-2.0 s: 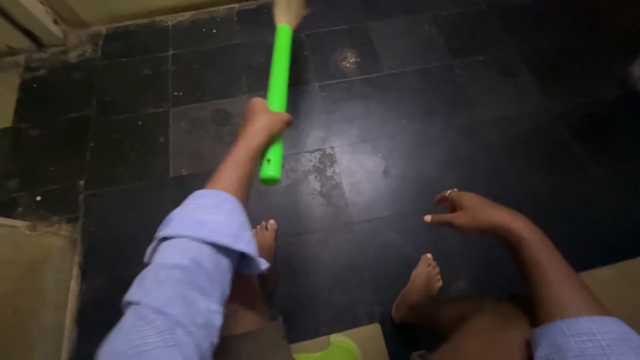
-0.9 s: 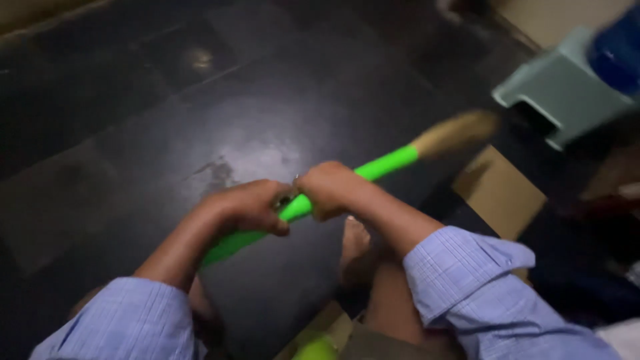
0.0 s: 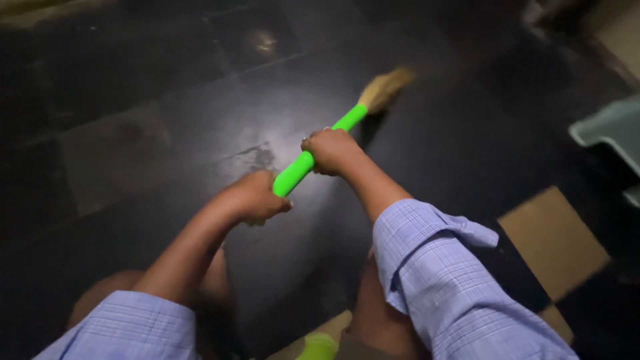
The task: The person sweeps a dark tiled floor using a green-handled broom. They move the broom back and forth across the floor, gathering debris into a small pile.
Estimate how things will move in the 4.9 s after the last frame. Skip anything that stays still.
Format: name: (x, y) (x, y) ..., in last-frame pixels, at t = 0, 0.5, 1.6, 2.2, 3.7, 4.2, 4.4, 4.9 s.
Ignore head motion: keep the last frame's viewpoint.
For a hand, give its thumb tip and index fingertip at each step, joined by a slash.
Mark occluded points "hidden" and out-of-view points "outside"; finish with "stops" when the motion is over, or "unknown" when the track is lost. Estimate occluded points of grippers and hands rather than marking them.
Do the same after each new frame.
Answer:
green-handled broom: (345, 124) (342, 101) (423, 169) (381, 110) (390, 111) (410, 75) (460, 94) (453, 115)
left hand: (289, 204)/(277, 203) (257, 199)/(261, 181) (350, 152)/(321, 139) (346, 182)/(329, 177) (278, 180)/(265, 156) (279, 180)/(262, 163) (267, 179)/(252, 158) (264, 187)/(246, 168)
right hand: (320, 170)/(310, 159) (310, 139)/(305, 132) (338, 179)/(358, 137) (330, 154)/(335, 148) (402, 170)/(398, 172) (414, 148)/(410, 144) (437, 147)/(436, 142) (433, 155)/(432, 155)

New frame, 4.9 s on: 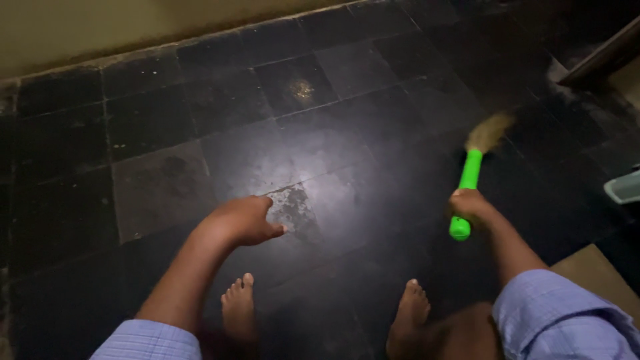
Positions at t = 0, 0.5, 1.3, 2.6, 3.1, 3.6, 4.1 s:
green-handled broom: (472, 168) (365, 134) (453, 129) (403, 122) (580, 263) (522, 266) (432, 162)
left hand: (282, 231)/(266, 210) (280, 231)/(264, 212) (279, 218)/(265, 198) (244, 231)/(228, 224) (223, 226)/(209, 222) (250, 217)/(233, 214) (261, 224)/(242, 217)
right hand: (452, 206)/(451, 205) (392, 194)/(392, 192) (448, 184)/(444, 183) (414, 212)/(404, 193) (503, 227)/(501, 222) (451, 226)/(452, 223) (405, 198)/(407, 196)

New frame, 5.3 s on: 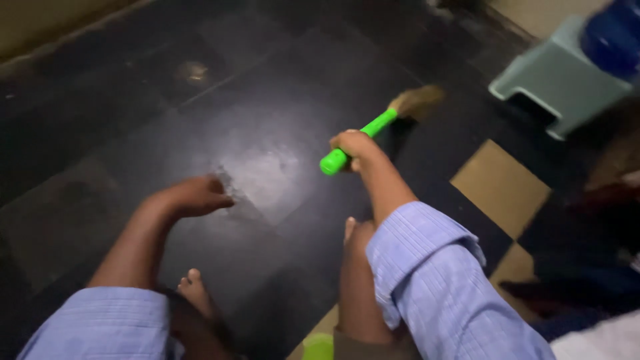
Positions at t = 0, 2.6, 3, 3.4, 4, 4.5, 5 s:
green-handled broom: (379, 123) (331, 80) (328, 88) (324, 92) (321, 93) (326, 90) (405, 118)
right hand: (330, 145)/(333, 144) (335, 118)/(335, 111) (333, 126)/(335, 112) (331, 127)/(332, 113) (330, 129)/(331, 118) (332, 130)/(333, 117) (348, 112)/(353, 109)

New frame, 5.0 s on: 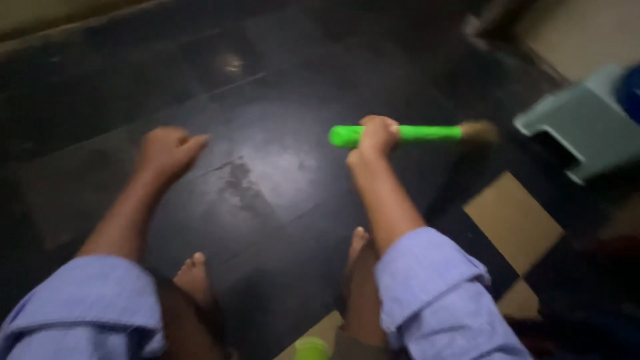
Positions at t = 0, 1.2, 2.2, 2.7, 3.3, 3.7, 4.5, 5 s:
green-handled broom: (425, 132) (322, 74) (398, 125) (313, 94) (358, 53) (447, 146) (326, 91) (332, 55)
left hand: (205, 140)/(187, 152) (196, 149)/(172, 171) (200, 142)/(180, 155) (201, 144)/(184, 162) (200, 138)/(184, 147) (178, 150)/(161, 159) (179, 146)/(165, 150) (197, 175)/(183, 178)
right hand: (369, 119)/(374, 116) (294, 115)/(300, 106) (353, 134)/(355, 135) (326, 136)/(327, 130) (357, 105)/(360, 96) (413, 125)/(416, 124) (346, 134)/(341, 129) (354, 123)/(360, 91)

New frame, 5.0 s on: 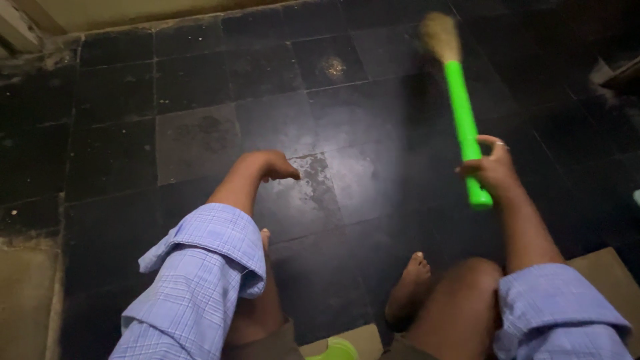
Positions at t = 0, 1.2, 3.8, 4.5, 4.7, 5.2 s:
green-handled broom: (460, 100) (437, 97) (348, 123) (339, 199) (330, 194) (473, 140)
left hand: (298, 176)/(284, 174) (271, 127)/(274, 123) (303, 153)/(298, 146) (209, 177)/(230, 159) (216, 169)/(237, 151) (260, 145)/(261, 134)
right hand: (463, 170)/(479, 140) (430, 142)/(454, 120) unknown

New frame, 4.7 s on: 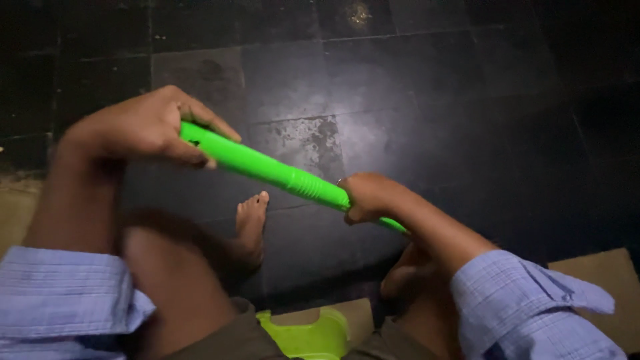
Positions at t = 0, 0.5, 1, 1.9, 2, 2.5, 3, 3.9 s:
green-handled broom: (338, 198) (514, 143) (533, 182) (497, 161) (504, 159) (498, 116) (522, 140) (508, 111)
left hand: (204, 168)/(230, 144) (258, 138)/(261, 121) (296, 134)/(288, 111) (302, 145)/(294, 119) (303, 145)/(294, 120) (306, 145)/(296, 122) (301, 138)/(288, 118) (299, 137)/(284, 134)
right hand: (349, 219)/(337, 194) (517, 122)/(533, 121) (543, 138)/(555, 136) (570, 142)/(582, 137) (576, 142)/(589, 137) (558, 119)/(579, 113) (639, 156)/outside (581, 128)/(587, 127)

